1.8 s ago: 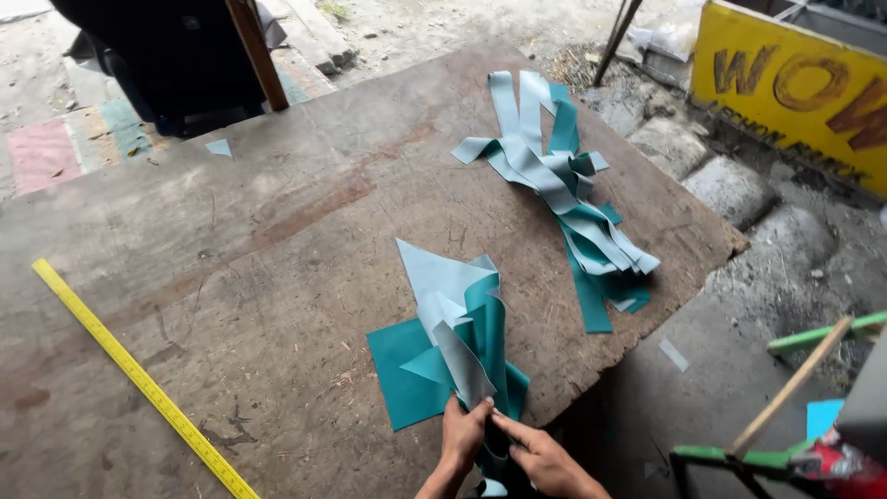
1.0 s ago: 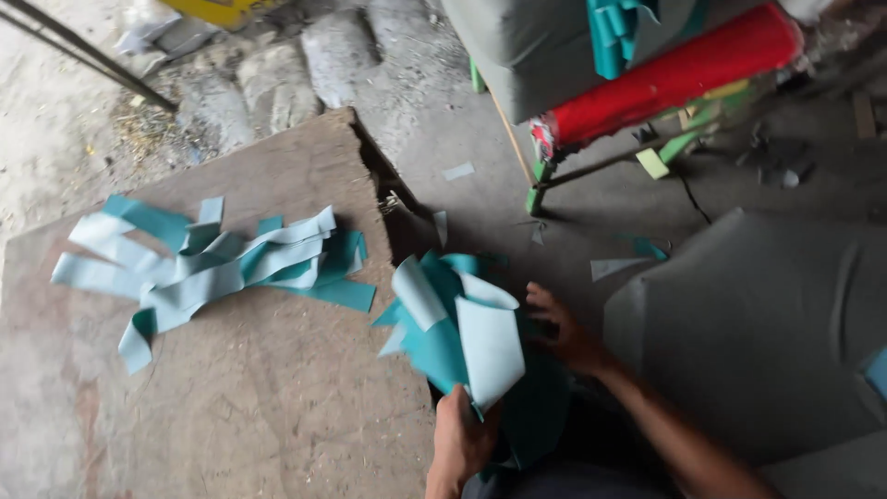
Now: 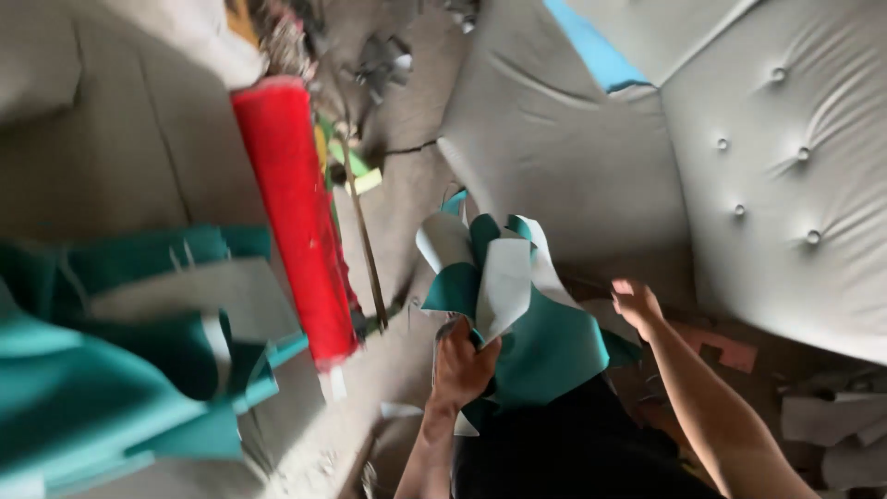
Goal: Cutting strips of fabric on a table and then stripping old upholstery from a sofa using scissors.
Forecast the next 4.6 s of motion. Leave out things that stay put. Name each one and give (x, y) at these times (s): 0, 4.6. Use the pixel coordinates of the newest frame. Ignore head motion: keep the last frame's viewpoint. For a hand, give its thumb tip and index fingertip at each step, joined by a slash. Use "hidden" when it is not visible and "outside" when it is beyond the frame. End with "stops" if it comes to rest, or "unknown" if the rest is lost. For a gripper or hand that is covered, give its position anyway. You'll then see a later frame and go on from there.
left hand: (491, 336)/(474, 342) outside
right hand: (614, 290)/(615, 283) outside

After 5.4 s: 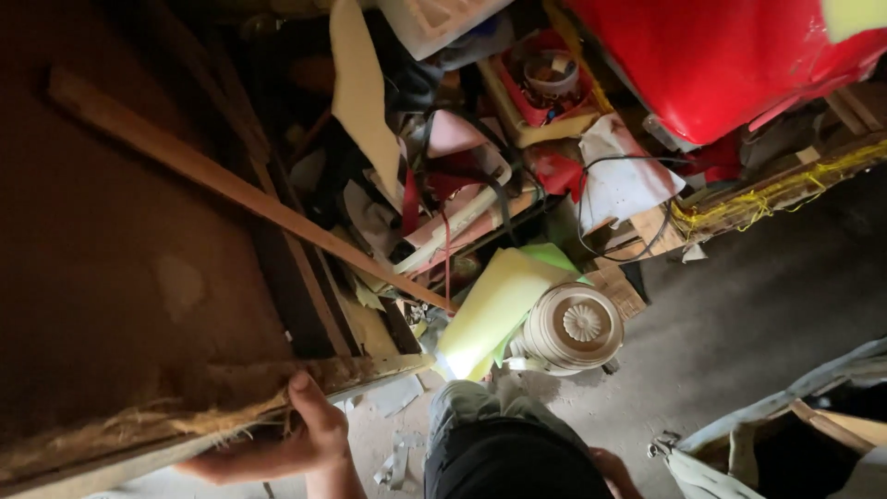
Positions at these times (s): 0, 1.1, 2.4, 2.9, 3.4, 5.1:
left hand: (294, 380)/(161, 453) (296, 377)/(212, 468) (398, 383)/(320, 396) outside outside outside
right hand: (582, 455)/(576, 456) (553, 196)/(555, 196) (557, 351)/(550, 341) unknown

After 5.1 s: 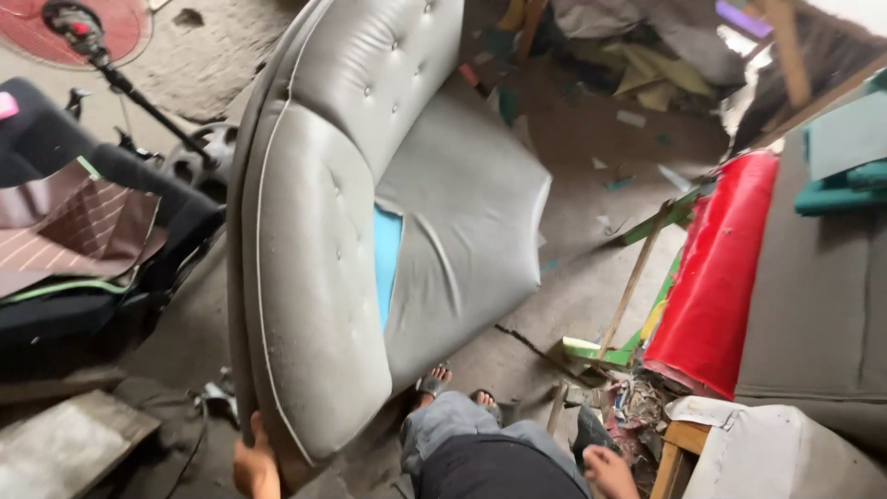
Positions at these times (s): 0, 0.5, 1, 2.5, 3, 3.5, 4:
right hand: (585, 448)/(583, 451) (558, 446)/(557, 450) (580, 408)/(575, 403) (683, 12)/(677, 23) outside outside outside

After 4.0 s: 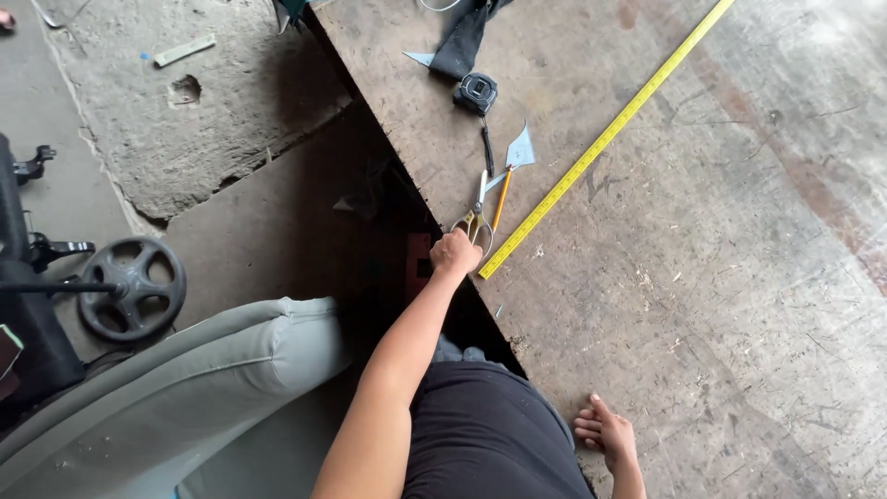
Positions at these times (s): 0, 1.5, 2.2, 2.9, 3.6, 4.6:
gold-handled scissors: (475, 215) (288, 383) (339, 321) (310, 343) (313, 340) (337, 329)
left hand: (473, 246)/(460, 242) (287, 393)/(276, 397) (333, 302)/(335, 331) (330, 346)/(310, 370) (327, 342)/(322, 354) (358, 322)/(341, 345)
right hand: (592, 394)/(580, 415) (247, 337)/(233, 338) (258, 342)/(255, 346) (249, 351)/(242, 350) (257, 349)/(249, 350) (252, 353)/(242, 356)

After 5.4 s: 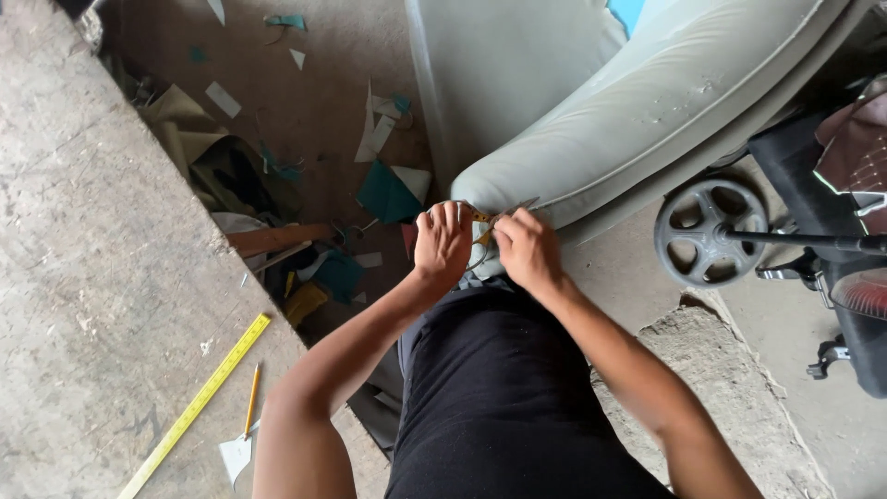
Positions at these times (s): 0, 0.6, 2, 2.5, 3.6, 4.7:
gold-handled scissors: (488, 222) (508, 216) (546, 213) (564, 200) (491, 258) (498, 280)
thin white piping cord: (496, 230) (500, 233) (546, 231) (564, 224) (603, 208) (603, 208)
left hand: (459, 223)/(460, 211) (479, 228)/(480, 218) (516, 230)/(518, 205) (534, 217)/(538, 210) (502, 288)/(479, 275) (550, 293)/(519, 296)
right hand: (497, 232)/(497, 232) (506, 232)/(507, 232) (557, 263)/(566, 263) (568, 260)/(579, 261) (701, 202)/(714, 171) (514, 235)/(498, 220)

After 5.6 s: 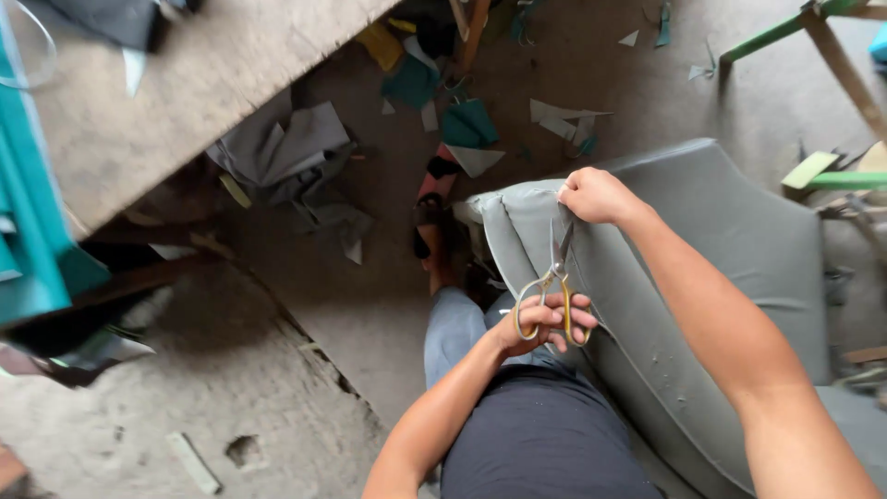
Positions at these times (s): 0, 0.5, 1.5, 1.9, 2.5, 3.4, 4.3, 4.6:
gold-handled scissors: (557, 272) (556, 249) (560, 227) (558, 240) (558, 222) (562, 220) (471, 273) (519, 273)
small pale upholstery scrap: (563, 191) (562, 189) (587, 153) hidden hidden hidden hidden hidden
left hand: (559, 320)/(588, 303) (562, 286)/(589, 271) (574, 265)/(593, 250) (568, 282)/(593, 265) (575, 258)/(598, 243) (584, 254)/(590, 244) (495, 312)/(497, 287) (534, 316)/(534, 291)
right hand: (565, 200)/(571, 207) (560, 199)/(565, 204) (591, 155)/(592, 157) (568, 199)/(561, 188) (566, 189)/(568, 188) (567, 183)/(567, 183) (588, 272)/(613, 239) (657, 335)/(682, 311)

